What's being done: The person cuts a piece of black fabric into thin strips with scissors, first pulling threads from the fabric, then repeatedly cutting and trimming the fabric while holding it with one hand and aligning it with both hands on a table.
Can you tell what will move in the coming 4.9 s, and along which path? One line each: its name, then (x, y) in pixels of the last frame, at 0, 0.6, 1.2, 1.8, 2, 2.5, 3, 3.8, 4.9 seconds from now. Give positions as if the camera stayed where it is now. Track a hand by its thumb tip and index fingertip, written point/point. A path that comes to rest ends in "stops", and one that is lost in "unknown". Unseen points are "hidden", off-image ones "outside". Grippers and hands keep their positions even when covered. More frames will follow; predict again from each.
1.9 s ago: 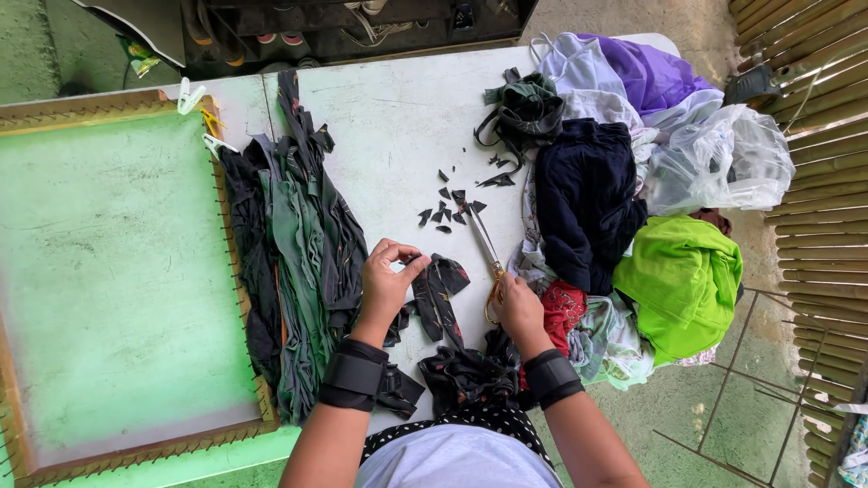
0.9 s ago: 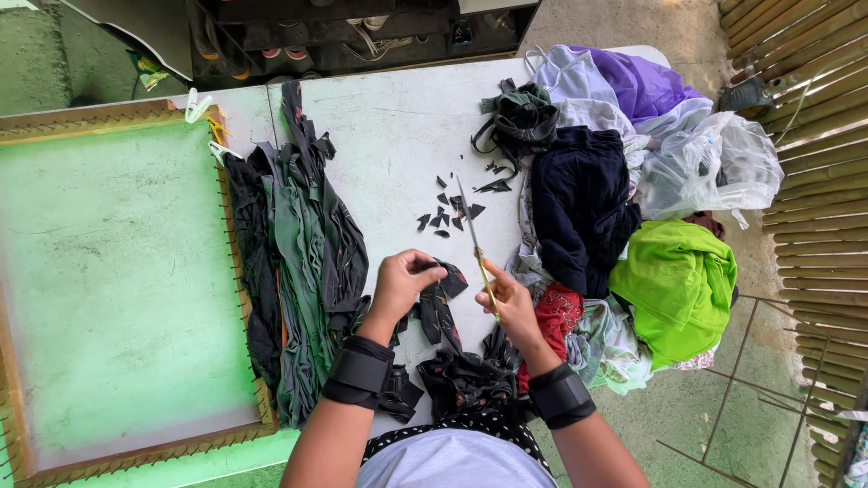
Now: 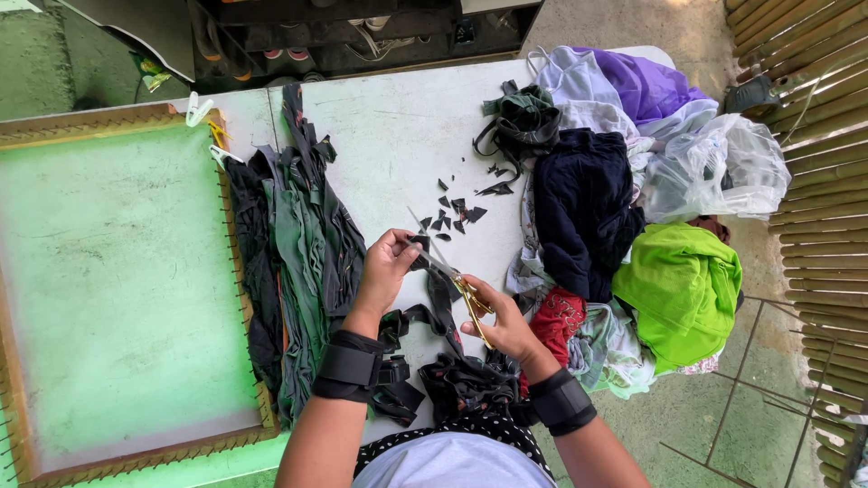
gold-handled scissors: (454, 275) (447, 271) (464, 238) (456, 219) (458, 240) (452, 274) (449, 274) (450, 273) (499, 254)
left hand: (418, 246)/(418, 239) (416, 246)/(417, 244) (439, 259)/(440, 253) (440, 263)/(436, 254) (424, 253)/(424, 247) (419, 254)/(418, 248) (416, 252)/(415, 250) (424, 247)/(426, 249) (365, 260)/(365, 262)
right hand: (460, 328)/(463, 276) (450, 321)/(457, 272) (453, 288)/(471, 240) (449, 262)/(464, 222) (457, 289)/(469, 241) (454, 330)/(461, 278) (449, 331)/(457, 277) (453, 323)/(461, 280) (461, 289)/(464, 281)

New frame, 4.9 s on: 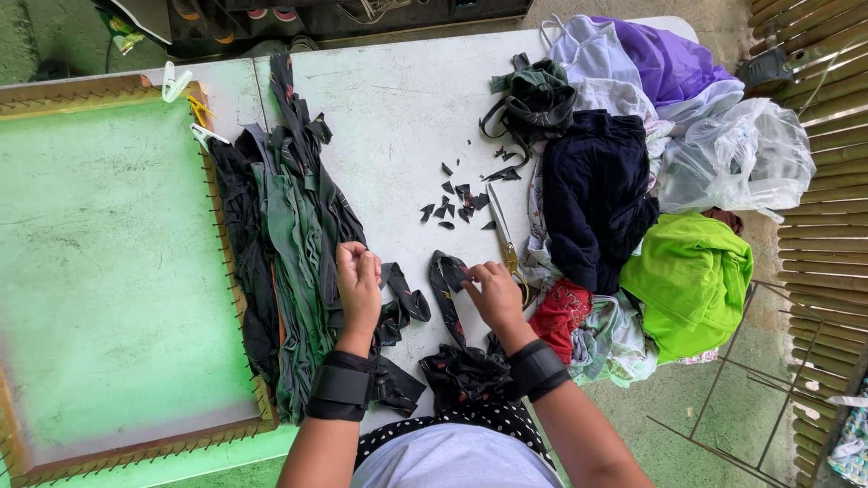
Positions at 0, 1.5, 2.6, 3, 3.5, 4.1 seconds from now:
black patterned fabric strip: (446, 282) (453, 323) (460, 322) (439, 322) (460, 336) (459, 329)
left hand: (368, 251)/(368, 254) (440, 315)/(448, 283) (425, 306)/(419, 301) (425, 300)/(421, 304) (402, 292)/(422, 267) (420, 292)/(443, 286)
right hand: (465, 282)/(469, 274) (466, 313)/(458, 289) (457, 320)/(454, 302) (433, 318)/(428, 304) (450, 297)/(444, 298) (460, 291)/(456, 293)

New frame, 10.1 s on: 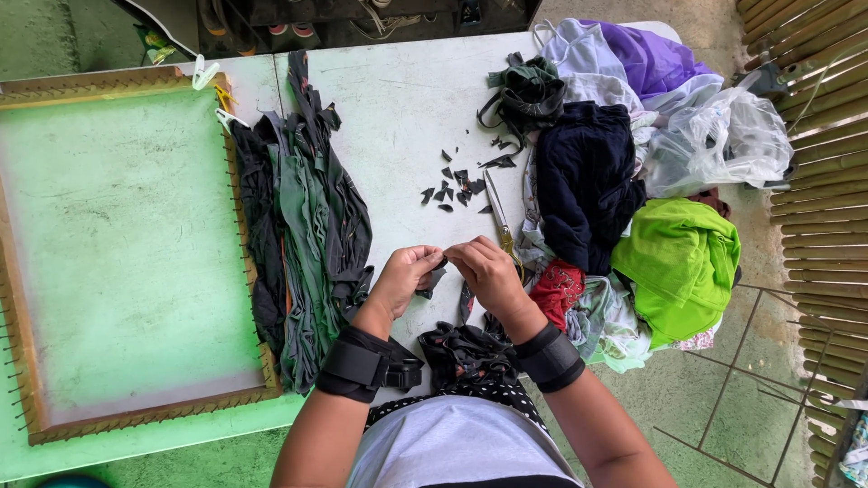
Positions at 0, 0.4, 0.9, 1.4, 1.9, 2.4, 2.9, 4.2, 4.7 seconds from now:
black patterned fabric strip: (464, 293) (465, 294) (462, 295) (443, 280) (441, 286) stops
left hand: (438, 252)/(447, 258) (450, 261)/(445, 260) (444, 257)/(445, 259) (418, 241)/(414, 247) (434, 251)/(432, 252) (437, 260)/(436, 260) (438, 274)/(439, 274) (433, 273)/(437, 272) (437, 264)/(436, 262)
right hand: (452, 258)/(449, 251) (455, 264)/(457, 258) (455, 262)/(455, 253) (460, 261)/(464, 257) (442, 260)/(441, 252) (446, 270)/(447, 263) (446, 280)/(449, 275) (443, 279)/(444, 277) (444, 272)/(449, 267)

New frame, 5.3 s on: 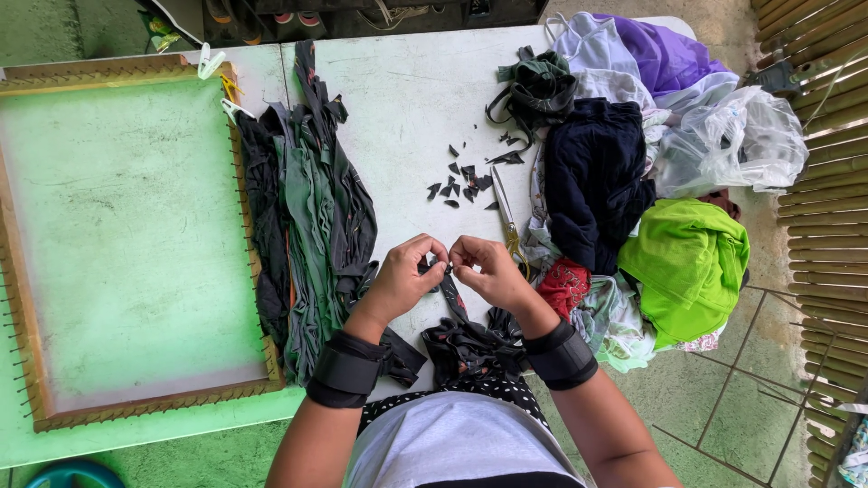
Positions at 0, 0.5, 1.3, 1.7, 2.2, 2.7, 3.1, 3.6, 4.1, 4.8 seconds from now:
black patterned fabric strip: (449, 287) (441, 279) (449, 294) (449, 301) (455, 298) (455, 303) (457, 297) (460, 306) (459, 314) (461, 304)
left hand: (443, 266)/(440, 263) (414, 236)/(409, 236) (439, 259)/(434, 255) (443, 270)/(439, 267) (443, 276)/(439, 269) (442, 298)/(433, 297) (437, 292)/(432, 299) (450, 292)/(452, 293) (455, 309)/(449, 308) (447, 293)/(449, 297)
right hand: (456, 271)/(458, 269) (452, 271)/(457, 268) (450, 263)/(456, 265) (456, 282)/(459, 283) (458, 262)/(446, 274) (453, 299)/(454, 304) (456, 292)/(458, 298) (449, 293)/(463, 293) (457, 314)/(477, 310) (455, 293)/(452, 286)

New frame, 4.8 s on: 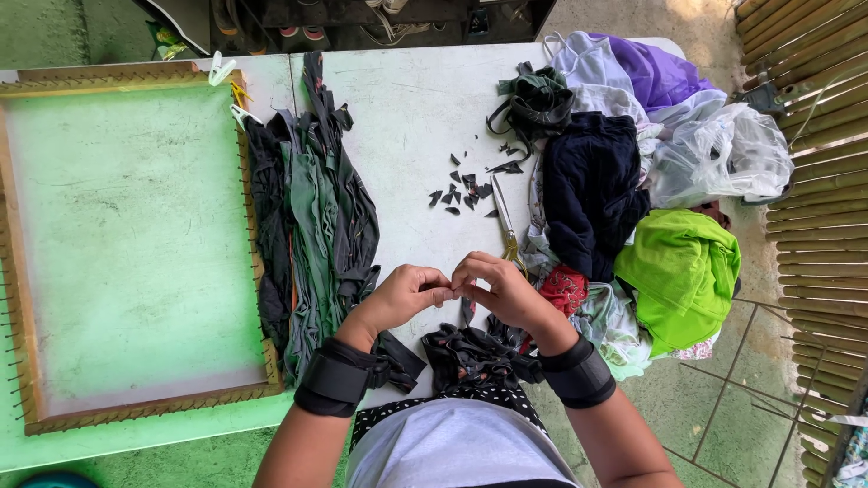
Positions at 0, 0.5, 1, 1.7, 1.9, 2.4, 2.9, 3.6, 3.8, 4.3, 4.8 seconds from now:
gold-handled scissors: (510, 235) (510, 235) (510, 235) (510, 235) (510, 235) (507, 241) (507, 245) (482, 252) (480, 251) (481, 246) (471, 211)
black patterned fabric strip: (464, 304) (461, 301) (452, 288) (464, 286) (463, 284) (456, 275) (462, 273) (460, 271) (459, 270) (460, 268) (460, 282)
left hand: (450, 292)/(452, 296) (455, 295)/(456, 296) (449, 260)/(459, 254) (453, 260)/(457, 257) (450, 260)/(457, 257) (438, 258)/(434, 255) (441, 237)/(438, 232) (456, 231)/(452, 230) (457, 229)/(453, 228) (432, 237)/(430, 233) (448, 265)/(455, 225)
right hand: (458, 292)/(455, 285) (453, 285)/(459, 284) (450, 275)/(452, 266) (460, 262)/(465, 276) (463, 268)/(464, 279) (503, 277)/(512, 264) (512, 285)/(519, 249) (481, 308)/(484, 253) (480, 307)/(484, 253) (476, 296)/(482, 254) (449, 258)/(468, 212)

